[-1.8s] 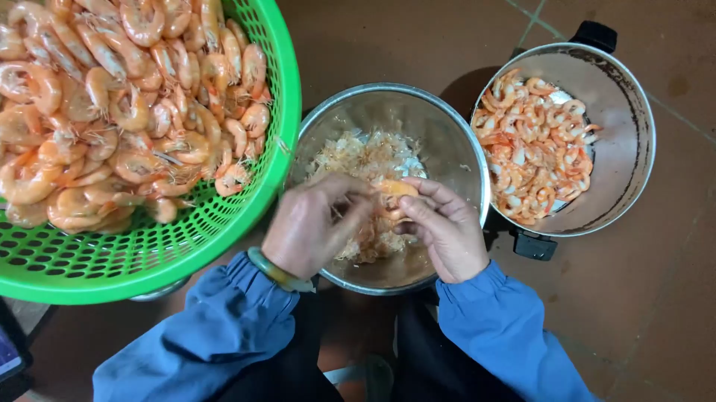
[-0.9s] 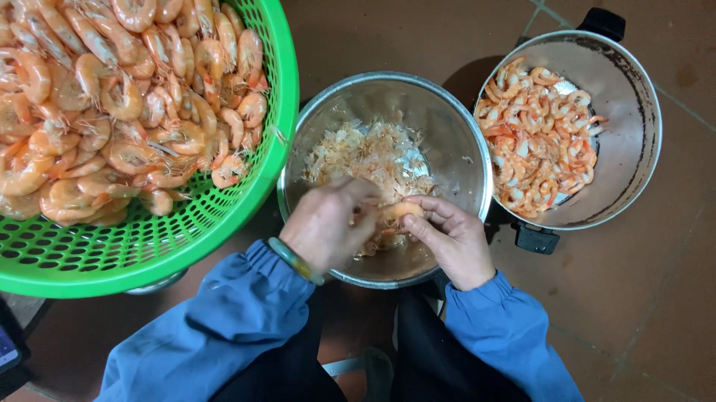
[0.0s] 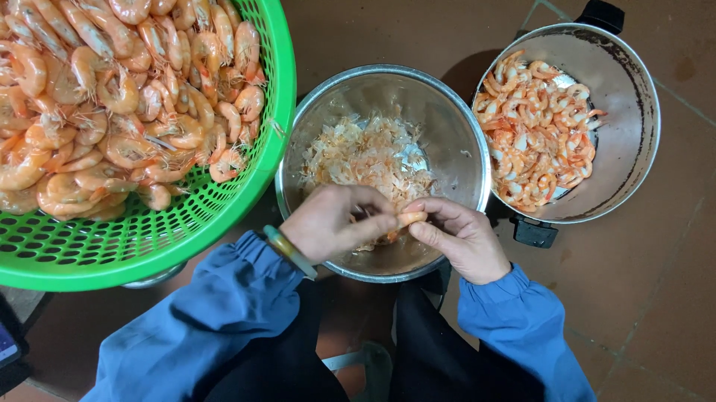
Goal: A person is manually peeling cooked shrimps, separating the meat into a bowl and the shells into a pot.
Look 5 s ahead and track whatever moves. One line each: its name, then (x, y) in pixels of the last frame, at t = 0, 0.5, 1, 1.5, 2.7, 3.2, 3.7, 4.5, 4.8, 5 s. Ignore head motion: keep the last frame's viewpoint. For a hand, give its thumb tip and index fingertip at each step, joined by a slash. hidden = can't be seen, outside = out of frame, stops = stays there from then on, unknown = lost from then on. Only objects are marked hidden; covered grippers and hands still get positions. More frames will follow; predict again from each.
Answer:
cooked shrimp: (407, 219) (409, 214) (396, 207) (372, 229) (368, 237) (373, 194) (370, 207) (379, 209) (399, 217) (416, 219)
left hand: (393, 214)/(395, 211) (357, 224)/(352, 226) (385, 206)/(388, 198) (379, 214)/(385, 216) (372, 217)/(372, 207) (380, 208)/(377, 188) (371, 223)/(369, 217) (378, 221)/(377, 220) (370, 191)/(375, 201) (366, 198)/(374, 196)
right hand: (412, 228)/(407, 208) (416, 220)/(411, 202) (392, 219)/(391, 191) (385, 233)/(376, 209) (385, 231)/(380, 225) (394, 206)/(390, 206) (383, 215)/(378, 215) (378, 212)/(377, 201) (408, 202)/(400, 207) (410, 206)/(404, 209)

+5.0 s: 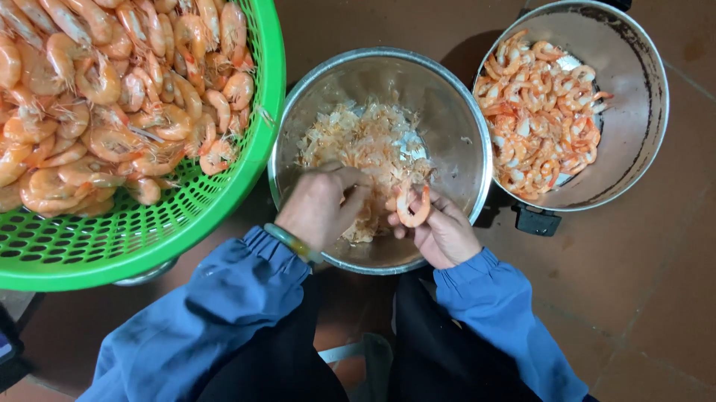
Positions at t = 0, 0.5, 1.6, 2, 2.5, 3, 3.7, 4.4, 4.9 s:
cooked shrimp: (413, 210) hidden (501, 111) stops
cooked shrimp: (217, 157) (217, 157) (403, 175) (395, 190) (395, 199) (400, 206) (392, 212) (398, 198) (383, 209)
left hand: (361, 190)/(369, 186) (317, 153)/(328, 133) (371, 175)/(373, 161) (366, 185)/(375, 182) (366, 189)/(369, 186) (349, 204)/(368, 182) (368, 203)/(368, 211) (389, 201)/(389, 192) (372, 187)/(380, 193)
right hand: (408, 196)/(401, 199) (537, 145)/(492, 147) (408, 188)/(407, 162) (389, 197)/(387, 174) (396, 210)/(393, 186) (410, 216)/(405, 196) (401, 220)/(395, 198) (393, 214)/(394, 186) (397, 214)/(392, 188)

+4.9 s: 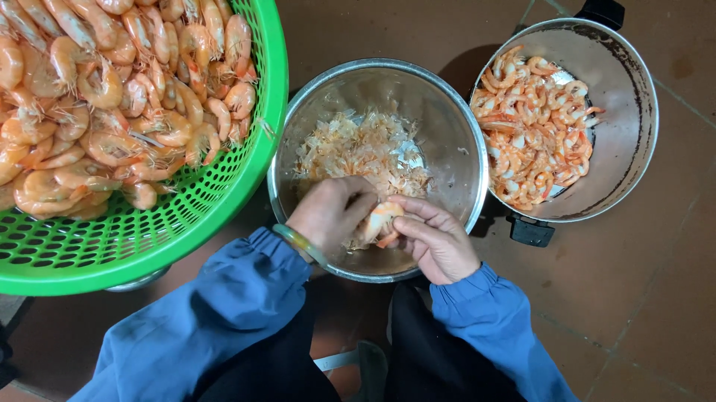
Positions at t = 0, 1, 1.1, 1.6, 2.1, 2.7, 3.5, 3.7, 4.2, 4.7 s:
cooked shrimp: (381, 219) (370, 221) (366, 230) (387, 240) (374, 231) (367, 201) (357, 208) (352, 216) (357, 214) (372, 225)
left hand: (372, 196)/(379, 202) (355, 196)/(361, 213) (357, 197)/(354, 208) (378, 232)/(379, 229) (369, 219)/(372, 214) (352, 190)/(370, 183) (361, 225)/(360, 209) (361, 231)/(359, 222) (367, 227)/(356, 211) (357, 226)/(352, 230)
right hand: (396, 224)/(391, 198) (377, 228)/(375, 211) (377, 234)/(374, 217) (388, 231)/(378, 186) (386, 226)/(381, 222) (388, 205)/(384, 207) (371, 215)/(371, 206) (367, 217)/(368, 204) (358, 216)/(361, 200) (373, 216)/(375, 202)

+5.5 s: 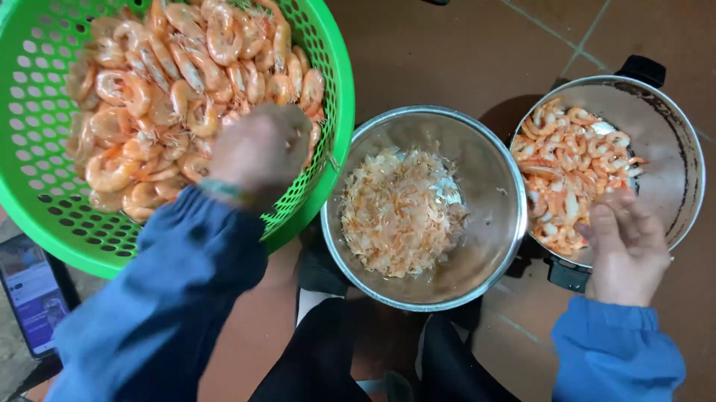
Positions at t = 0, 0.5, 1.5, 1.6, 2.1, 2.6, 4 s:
cooked shrimp: (307, 123) (304, 114) (434, 230) (436, 216) (427, 229) (430, 229) (431, 244)
left hand: (302, 132)/(307, 142) (304, 137)/(305, 121) (429, 237)/(427, 249) (405, 225)/(402, 219) (407, 216)/(410, 212) (415, 221)/(418, 214) (414, 244)/(419, 239)
right hand: (601, 209)/(622, 199) (483, 214)/(480, 199) (443, 233)/(438, 212) (443, 225)/(441, 206) (434, 237)/(429, 220) (431, 240)/(426, 222) (430, 260)/(418, 225)

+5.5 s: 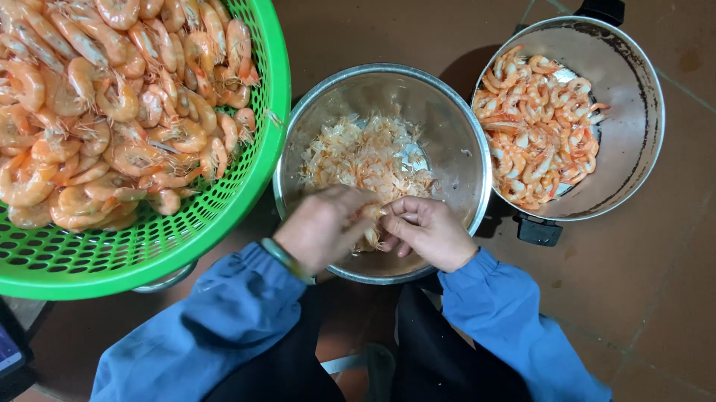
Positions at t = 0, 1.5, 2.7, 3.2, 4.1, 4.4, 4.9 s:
cooked shrimp: (373, 217) (376, 216) (355, 212) (363, 201) (374, 218) (405, 212) (392, 216)
left hand: (373, 213)/(381, 196) (353, 197)/(361, 192) (353, 223)/(357, 213) (369, 212)/(366, 201) (368, 215)/(374, 220) (357, 196)/(358, 204) (376, 213)/(376, 213)
right hand: (385, 220)/(380, 220) (389, 208)/(384, 205) (362, 217)/(369, 196) (376, 207)/(376, 195) (377, 205)/(378, 205) (402, 206)/(397, 210) (392, 213)/(385, 201)

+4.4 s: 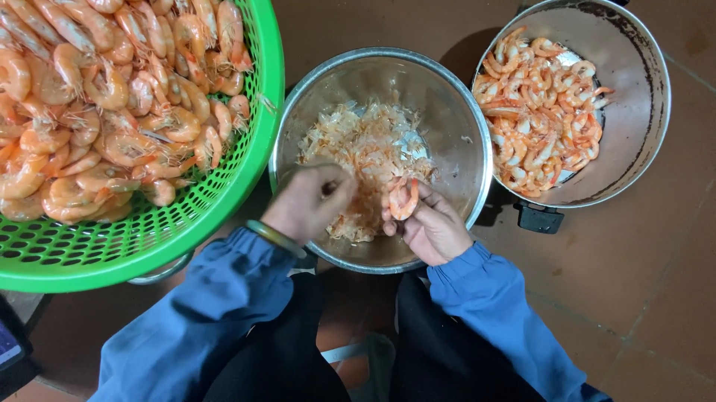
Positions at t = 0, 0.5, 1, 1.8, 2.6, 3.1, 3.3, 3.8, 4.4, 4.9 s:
cooked shrimp: (403, 200) (390, 204) (383, 220) (380, 217) hidden hidden hidden hidden hidden hidden
cooked shrimp: (222, 117) (222, 117) (222, 117) (222, 117) (217, 113) (235, 72) (378, 166) (393, 186) (394, 195) (399, 196)
left hand: (353, 183)/(356, 192) (373, 201)/(374, 202) (354, 185)/(356, 183) (366, 205)/(374, 203) (203, 110)/(222, 103) (248, 89)/(222, 64) (397, 174)/(397, 170) (377, 172)/(387, 155) (368, 190)/(369, 190) (373, 195)/(377, 189)
right hand: (401, 194)/(395, 198) (390, 201)/(383, 189) (387, 211)/(382, 218) (386, 210)/(385, 215) (487, 163)/(472, 149) (402, 192)/(395, 180) (399, 188)/(395, 178) (406, 180)/(404, 176) (398, 204)/(395, 183) (402, 205)/(401, 185)

